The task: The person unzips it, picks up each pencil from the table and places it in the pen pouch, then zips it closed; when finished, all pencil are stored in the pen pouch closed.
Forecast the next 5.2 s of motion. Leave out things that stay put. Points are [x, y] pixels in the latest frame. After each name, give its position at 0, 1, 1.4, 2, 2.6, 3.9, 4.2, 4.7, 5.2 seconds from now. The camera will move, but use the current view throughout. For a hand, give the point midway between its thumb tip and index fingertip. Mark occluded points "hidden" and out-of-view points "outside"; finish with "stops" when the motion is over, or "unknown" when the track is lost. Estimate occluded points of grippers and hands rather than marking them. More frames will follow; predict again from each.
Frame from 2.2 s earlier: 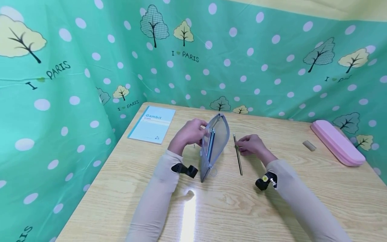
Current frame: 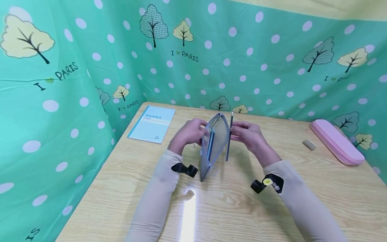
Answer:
gray mesh pen pouch: [214, 145] [213, 145] [213, 145] [214, 144] [214, 141] [214, 142] [219, 134] [224, 129] [231, 132]
black pencil: [229, 136] [220, 130] [220, 131] hidden hidden hidden hidden hidden hidden
left hand: [207, 131] [207, 130] [207, 129] [207, 130] [207, 130] [209, 129] [210, 126] [217, 134] [214, 133]
right hand: [230, 126] [222, 122] [222, 124] [222, 128] [211, 158] [208, 155] [214, 139] [216, 129] [219, 132]

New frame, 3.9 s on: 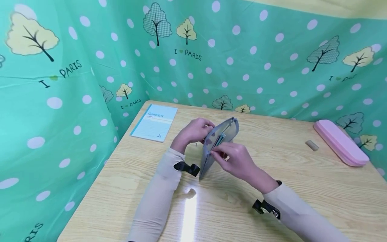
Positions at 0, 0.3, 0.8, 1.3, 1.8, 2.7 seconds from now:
gray mesh pen pouch: [216, 141] [222, 133] [227, 128] [234, 131] [223, 143] [225, 153]
left hand: [211, 128] [212, 125] [219, 133] [216, 132] [199, 126] [196, 134]
right hand: [210, 154] [217, 138] [219, 128] [222, 131] [249, 138] [263, 146]

